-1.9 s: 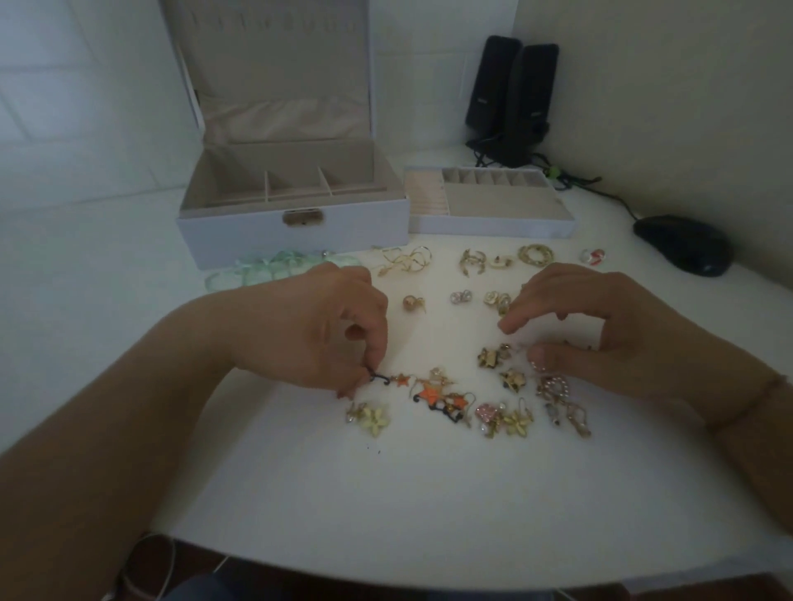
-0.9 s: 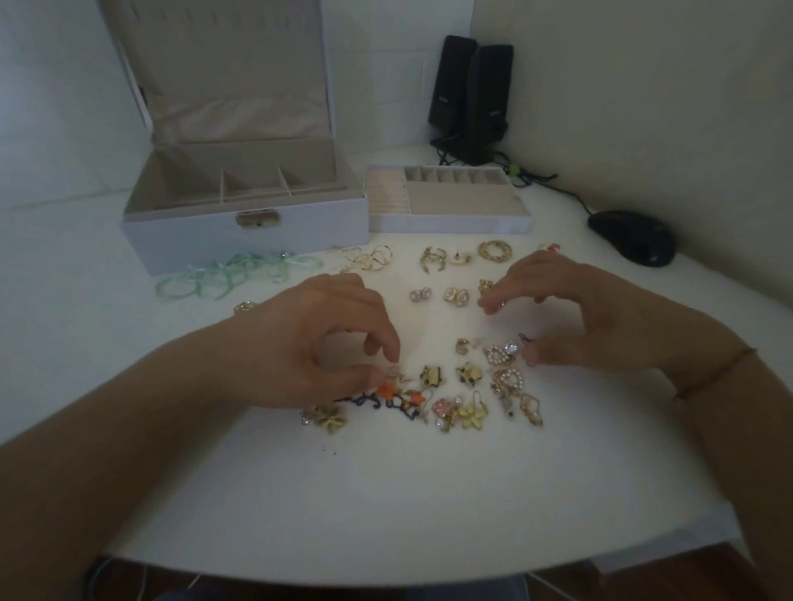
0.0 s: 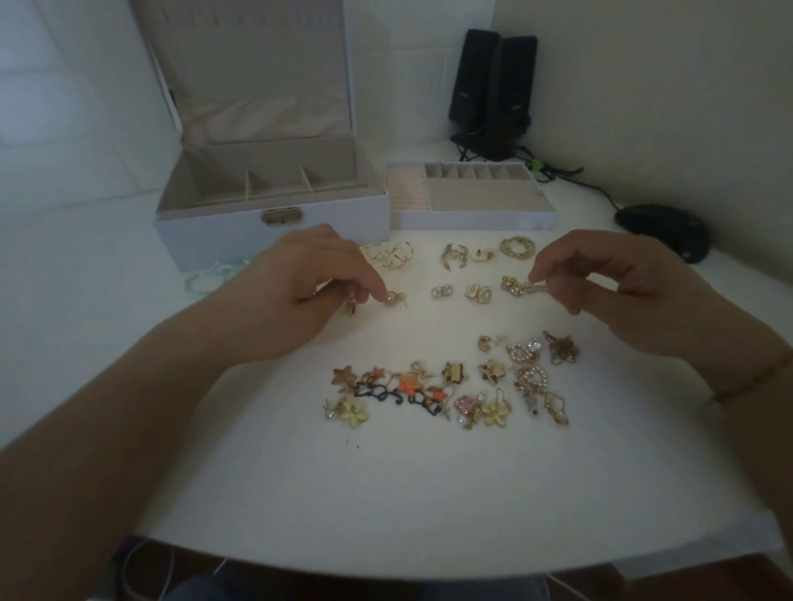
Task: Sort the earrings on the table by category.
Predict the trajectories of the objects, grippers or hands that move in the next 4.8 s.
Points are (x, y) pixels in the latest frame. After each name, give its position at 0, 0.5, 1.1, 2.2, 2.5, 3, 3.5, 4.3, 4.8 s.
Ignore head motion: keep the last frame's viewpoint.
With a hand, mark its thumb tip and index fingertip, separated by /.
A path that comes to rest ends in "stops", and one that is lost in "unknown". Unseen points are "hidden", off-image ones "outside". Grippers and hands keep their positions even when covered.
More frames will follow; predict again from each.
pink and gold earring: (466, 405) (466, 405) (466, 405) (464, 407) (472, 409) (511, 311) (602, 267) hidden hidden
silver bar earring: hidden (546, 288) (546, 288) (546, 288) (546, 288) (546, 288) (546, 288) (546, 288) (557, 272)
left hand: (346, 279)/(385, 296) (368, 293)/(394, 307) (361, 409)/(375, 382) (391, 367)/(401, 352) (394, 365)/(402, 351) (388, 359)/(400, 345) (392, 353)/(398, 343) (392, 341)/(397, 339) (388, 338)/(391, 336)
right hand: (544, 279)/(532, 282) (564, 304)/(553, 318) (575, 325)/(554, 324) (456, 428)/(447, 401) (472, 432)/(451, 398) (503, 309)/(492, 297) (593, 269)/(586, 270) (565, 283)/(558, 266) (560, 284)/(553, 266)

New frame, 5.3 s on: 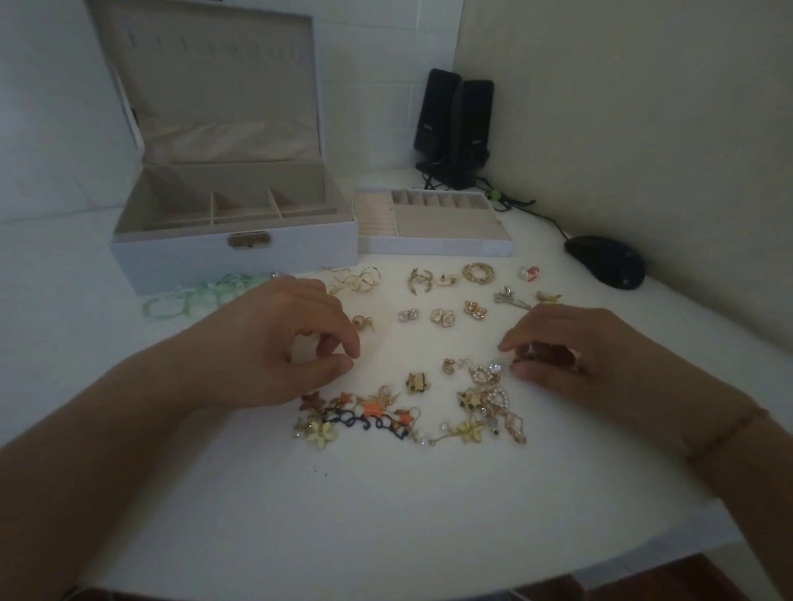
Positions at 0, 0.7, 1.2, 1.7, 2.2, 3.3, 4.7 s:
pearl heart earring: (484, 374) (481, 367) (522, 323) hidden hidden (512, 340) (512, 340)
pearl heart earring: (496, 399) (496, 399) (496, 399) (496, 399) (502, 411) (538, 308) hidden
right hand: (510, 365)/(500, 357) (472, 376)/(465, 362) (518, 323)/(524, 320) (507, 396)/(495, 388) (506, 421)/(499, 414) (532, 313)/(535, 308) (522, 381)/(511, 363)

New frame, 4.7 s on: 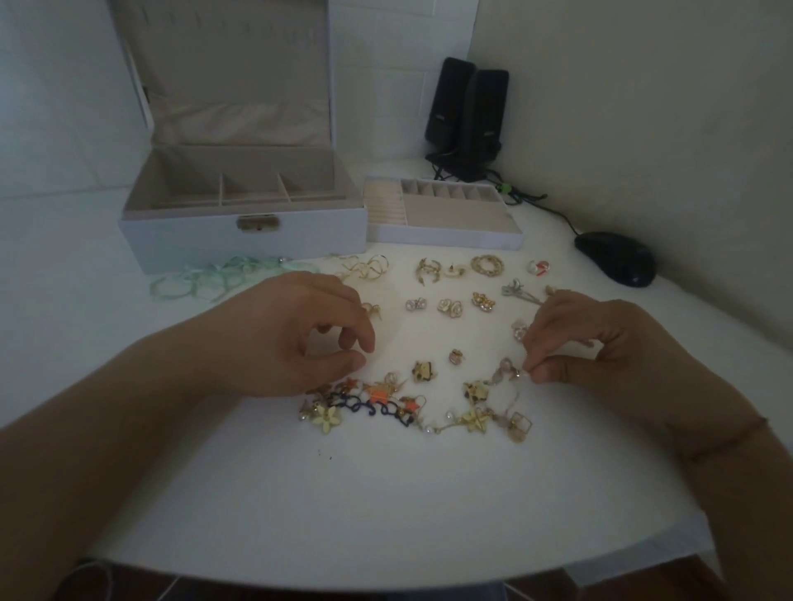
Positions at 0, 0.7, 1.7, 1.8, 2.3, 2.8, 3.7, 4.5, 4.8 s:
gold and black bee earring: (424, 371) (424, 371) (424, 371) (424, 371) (424, 371) (369, 392) (367, 394) (360, 332) (358, 348)
gold and black bee earring: (476, 392) (476, 392) (476, 392) (476, 392) (476, 392) (476, 392) (477, 399) (387, 331) (372, 348)
crystal dangle earrings: (507, 372) (506, 375) (472, 330) stops
small gem stud earring: (456, 357) (456, 357) (456, 357) (456, 357) (456, 357) (455, 353) (407, 345) stops
left hand: (365, 358)/(373, 352) (367, 356)/(374, 352) (376, 366)/(387, 352) (380, 365)/(393, 348) (408, 394)/(432, 364) (368, 392)/(378, 388) (373, 407)/(380, 392) (363, 333)/(364, 327) (363, 359)/(360, 340)
right hand: (530, 372)/(520, 354) (528, 376)/(517, 364) (503, 373)/(492, 364) (503, 366)/(491, 362) (422, 274)/(412, 278) (460, 362)/(438, 350) (474, 398)/(448, 387) (387, 337)/(385, 328) (364, 346)/(359, 343)

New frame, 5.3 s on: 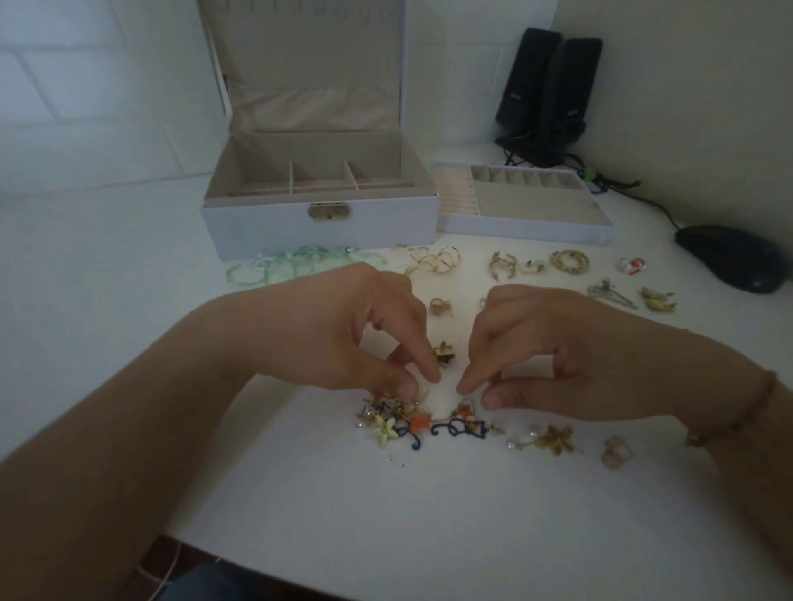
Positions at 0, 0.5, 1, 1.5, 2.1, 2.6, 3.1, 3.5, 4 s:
black cat earring: (406, 432) (406, 432) (406, 432) (406, 432) (406, 432) (405, 420) (371, 337) (407, 313) (461, 235)
orange star dangle earring: (420, 421) (426, 423) (476, 397) (560, 357) (510, 306) (489, 297) (419, 296) (424, 218) (480, 167)
orange star dangle earring: (381, 397) (382, 406) (390, 386) (401, 390) (412, 393) (399, 378) (389, 303) (423, 273) (469, 221)
left hand: (426, 391)/(444, 373) (425, 398)/(431, 396) (426, 363)/(436, 356) (425, 357)/(442, 351) (418, 405)/(429, 383) (414, 321)/(417, 294) (411, 249)/(405, 233) (397, 197)/(416, 204) (468, 295)/(461, 279)
right hand: (471, 396)/(451, 391) (475, 394)/(477, 397) (525, 336)/(520, 345) (577, 261)/(560, 278) (537, 279)/(526, 289) (498, 269)/(498, 281) (417, 251)/(398, 247) (450, 237)/(444, 206) (515, 182)/(524, 151)

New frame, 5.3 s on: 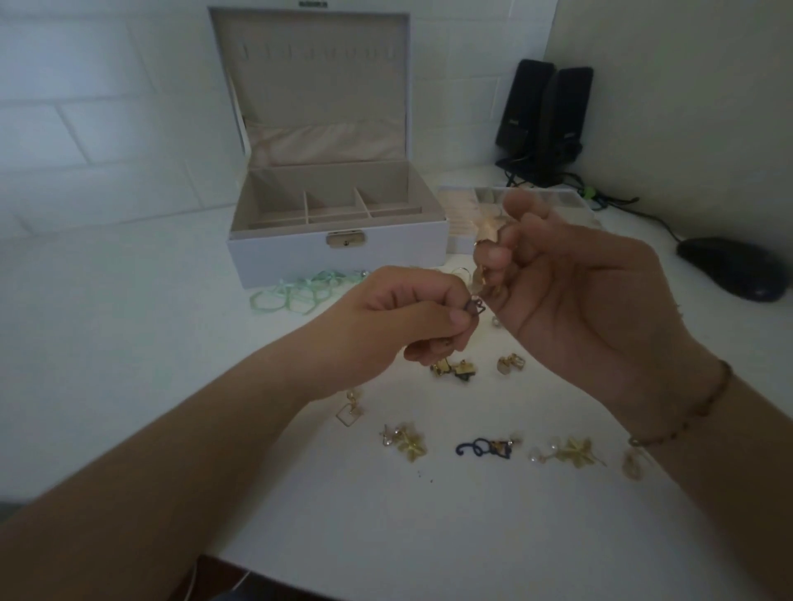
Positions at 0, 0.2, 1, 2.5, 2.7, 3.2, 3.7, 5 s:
black cat earring: (473, 306) (462, 309) (332, 199) (317, 367) (286, 373) hidden hidden hidden
orange star dangle earring: (487, 227) (487, 235) (406, 359) (397, 372) stops
orange star dangle earring: (478, 280) (458, 294) (387, 345) (377, 372) stops
yellow flower pearl earring: (410, 444) (410, 444) (410, 444) (408, 441) (408, 432) (426, 408) (454, 340) (423, 420)
left hand: (467, 318)/(463, 344) (453, 316)/(452, 342) (336, 216)/(310, 247) (321, 369)/(339, 368) (294, 388)/(315, 373) (308, 426)/(321, 425) (478, 453)/(488, 435) (367, 429)/(378, 421)
right hand: (516, 228)/(504, 197) (489, 264)/(494, 214) (389, 330)/(380, 323) (397, 462)/(398, 433) (399, 454)/(408, 428) (424, 426)/(428, 406) (448, 359)/(456, 344) (422, 424)/(403, 403)

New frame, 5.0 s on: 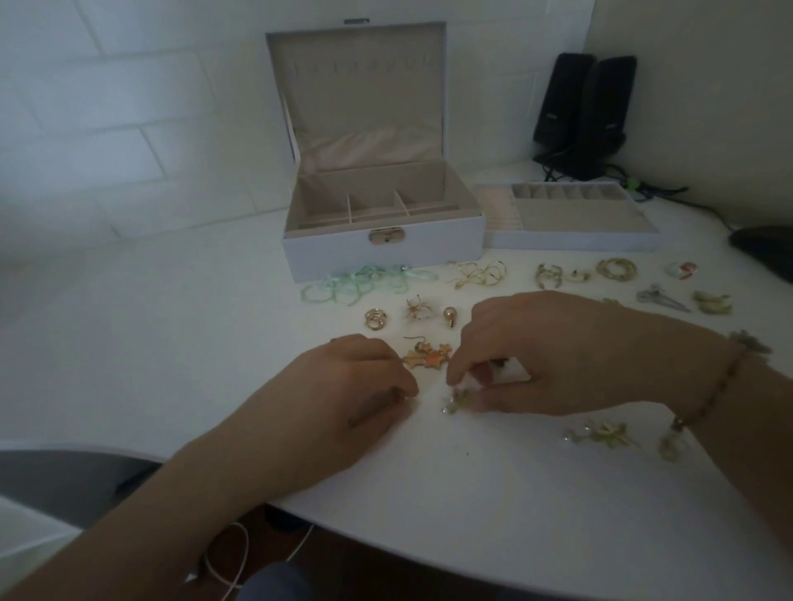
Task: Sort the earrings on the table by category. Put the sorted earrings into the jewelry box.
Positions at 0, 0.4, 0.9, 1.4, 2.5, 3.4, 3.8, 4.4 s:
white jewelry box: (379, 218) (379, 218) (379, 218) (379, 218) (379, 218) (363, 221) (344, 228) (344, 228)
gold square drop earring: (672, 446) (672, 446) (656, 427) (384, 400) (397, 428) hidden hidden hidden
gold square drop earring: hidden hidden (451, 400) (360, 409) (379, 422) hidden hidden hidden
left hand: (409, 404)/(418, 400) (427, 405)/(442, 409) (449, 381)/(468, 378) (357, 405)/(369, 370) (393, 392)/(397, 367) (313, 252)/(293, 257) (296, 289)/(338, 260) (348, 270)/(351, 293)
right hand: (459, 400)/(441, 383) (617, 438)/(601, 416) (643, 441)/(638, 436) (376, 395)/(362, 389) (557, 426)/(566, 408) (452, 242)/(452, 234) (433, 208)/(428, 180) (446, 144)/(436, 125)

